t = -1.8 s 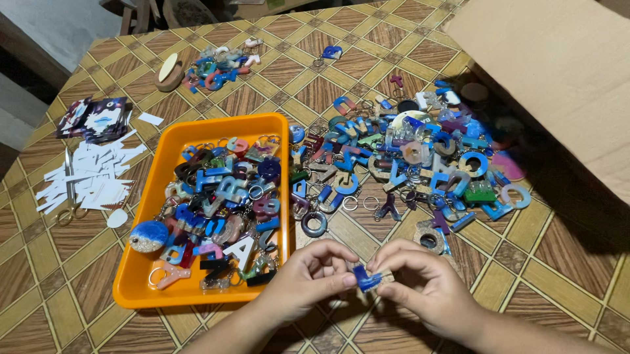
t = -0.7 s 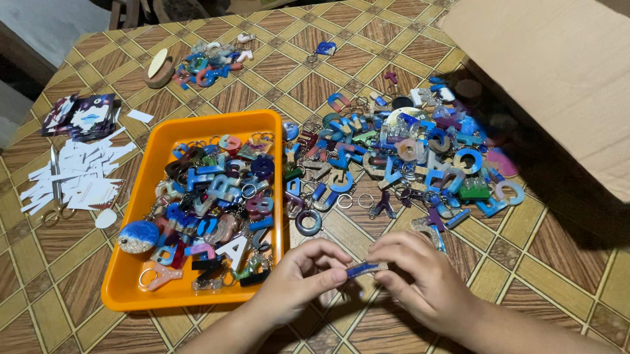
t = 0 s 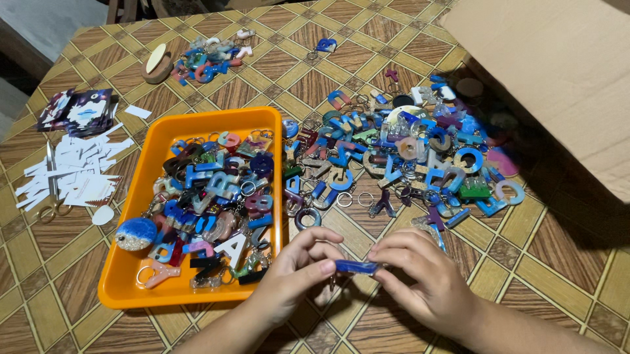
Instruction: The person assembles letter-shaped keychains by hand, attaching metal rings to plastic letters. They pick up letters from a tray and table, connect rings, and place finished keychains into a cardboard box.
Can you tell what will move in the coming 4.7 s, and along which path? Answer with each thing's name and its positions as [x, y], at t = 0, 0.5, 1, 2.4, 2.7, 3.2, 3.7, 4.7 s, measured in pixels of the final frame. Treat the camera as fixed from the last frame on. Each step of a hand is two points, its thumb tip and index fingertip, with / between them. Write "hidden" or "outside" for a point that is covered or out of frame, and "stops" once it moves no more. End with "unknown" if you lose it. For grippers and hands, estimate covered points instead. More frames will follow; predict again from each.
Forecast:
dark blue letter L keychain: [356, 266] [353, 265] [353, 267] [352, 277] stops
left hand: [336, 266]/[342, 245] [339, 266]/[335, 241] [341, 273]/[335, 242] [350, 286]/[342, 253] [347, 282]/[342, 253] [346, 280]/[340, 254] [346, 282]/[344, 253] [349, 291]/[338, 269]
right hand: [375, 273]/[373, 257] [371, 277]/[369, 260] [372, 277]/[365, 262] [367, 287]/[367, 272] [368, 287]/[368, 275] [369, 285]/[370, 272] [368, 286]/[371, 271] [376, 277]/[380, 256]

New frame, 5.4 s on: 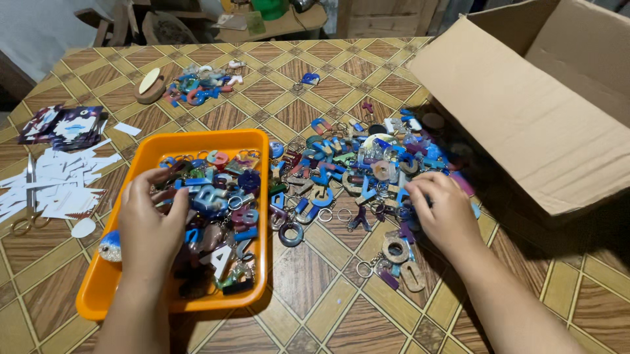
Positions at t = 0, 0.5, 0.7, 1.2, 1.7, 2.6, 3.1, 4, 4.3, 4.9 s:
blue and sand letter H keychain: hidden hidden hidden [348, 269] [335, 257] stops
left hand: [180, 189]/[166, 171] [228, 202]/[227, 193] [246, 212]/[249, 203] [332, 292]/[333, 254] [326, 280]/[319, 237] [322, 283]/[322, 234] [320, 280]/[318, 236] [324, 286]/[304, 221] stops
right hand: [410, 188]/[407, 189] [393, 210]/[398, 191] [402, 212]/[400, 204] [361, 283]/[357, 273] [359, 267]/[354, 238] [350, 276]/[349, 239] stops

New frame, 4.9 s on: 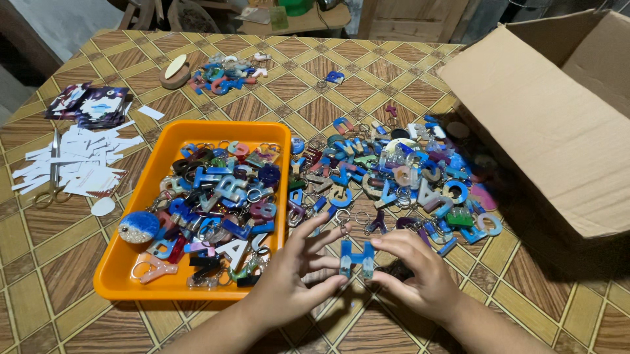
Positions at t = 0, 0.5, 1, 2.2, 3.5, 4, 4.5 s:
blue and sand letter H keychain: [356, 259] [356, 256] [355, 256] [369, 275] [359, 252] [357, 253] [354, 254]
left hand: [343, 285]/[331, 215] [340, 278]/[327, 210] [341, 278]/[326, 210] [342, 278]/[345, 257] [338, 269]/[344, 246] [343, 276]/[347, 240] [343, 272]/[333, 251]
right hand: [372, 279]/[374, 243] [371, 277]/[372, 237] [366, 284]/[370, 236] [382, 298]/[345, 271] [368, 270]/[357, 236] [365, 273]/[358, 240] [370, 272]/[363, 248]

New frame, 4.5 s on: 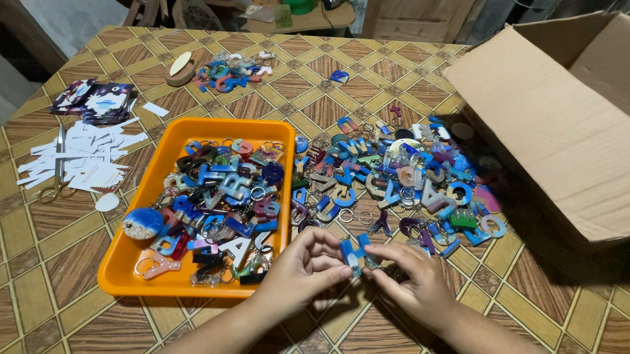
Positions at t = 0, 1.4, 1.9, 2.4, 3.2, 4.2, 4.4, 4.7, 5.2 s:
blue and sand letter H keychain: [358, 254] [356, 254] [295, 193] hidden hidden hidden hidden hidden hidden
tan scalloped ring keychain: hidden hidden hidden hidden hidden hidden [412, 249] [414, 236] hidden
left hand: [347, 272]/[337, 250] [341, 269]/[338, 246] [286, 214]/[282, 193] [248, 183]/[231, 160] [261, 208]/[232, 187] [247, 210]/[238, 183] [256, 208]/[240, 182] [276, 219]/[258, 190] [290, 225]/[279, 200]
right hand: [373, 272]/[368, 248] [375, 267]/[368, 266] [391, 243]/[368, 258] [383, 246]/[365, 259] [377, 274]/[378, 235] [396, 277]/[398, 236] [395, 271]/[401, 239] [411, 241]/[407, 218] [387, 254]/[393, 221]

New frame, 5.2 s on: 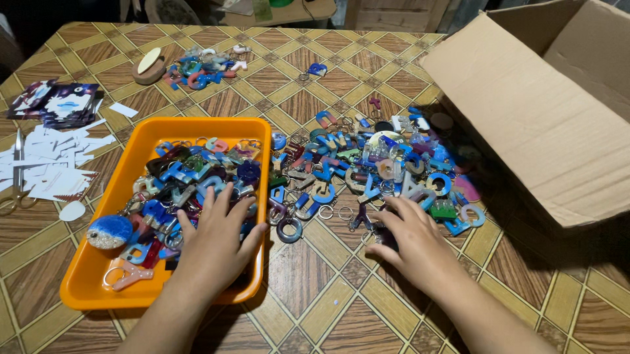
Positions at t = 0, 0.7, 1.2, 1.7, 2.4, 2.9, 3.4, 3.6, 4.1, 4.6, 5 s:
teal letter U keychain: [355, 181] [355, 181] [357, 192] [357, 201] [357, 206] [349, 217] [341, 238] [338, 254] stops
left hand: [265, 227]/[253, 201] [275, 233]/[259, 200] [273, 233]/[260, 199] [276, 234]/[260, 200] [275, 235]/[259, 200] [276, 235]/[259, 200] [322, 265]/[314, 239] [320, 260]/[313, 238] [322, 266]/[310, 241] [322, 263]/[320, 245] [318, 255]/[316, 242]
right hand: [366, 251]/[372, 217] [368, 205]/[375, 197] [357, 209]/[354, 193] [359, 215]/[352, 191] [362, 217]/[364, 211] [358, 233]/[357, 225] [354, 257]/[353, 255] [353, 265]/[354, 266] [340, 282]/[353, 236] [341, 285]/[346, 239] [347, 266]/[346, 245]

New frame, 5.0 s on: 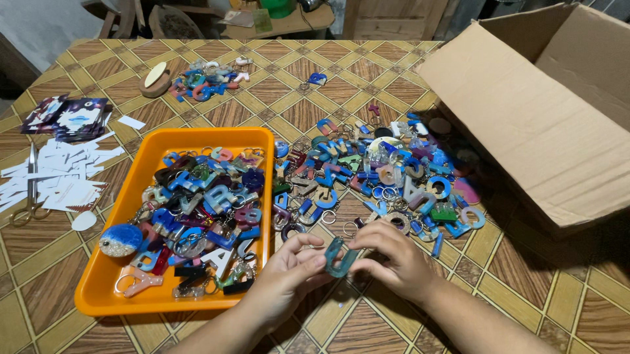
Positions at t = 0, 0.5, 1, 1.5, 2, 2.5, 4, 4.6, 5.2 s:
left hand: [324, 258]/[322, 246] [327, 263]/[322, 246] [329, 265]/[321, 246] [331, 272]/[331, 256] [329, 268]/[325, 249] [330, 268]/[327, 247] [333, 272]/[329, 251] [318, 249]/[317, 228] [330, 270]/[321, 240]
right hand: [352, 269]/[350, 248] [347, 271]/[348, 259] [344, 269]/[344, 243] [342, 274]/[335, 245] [343, 277]/[335, 242] [343, 278]/[334, 241] [342, 279]/[334, 247] [349, 268]/[346, 238] [351, 268]/[345, 255]

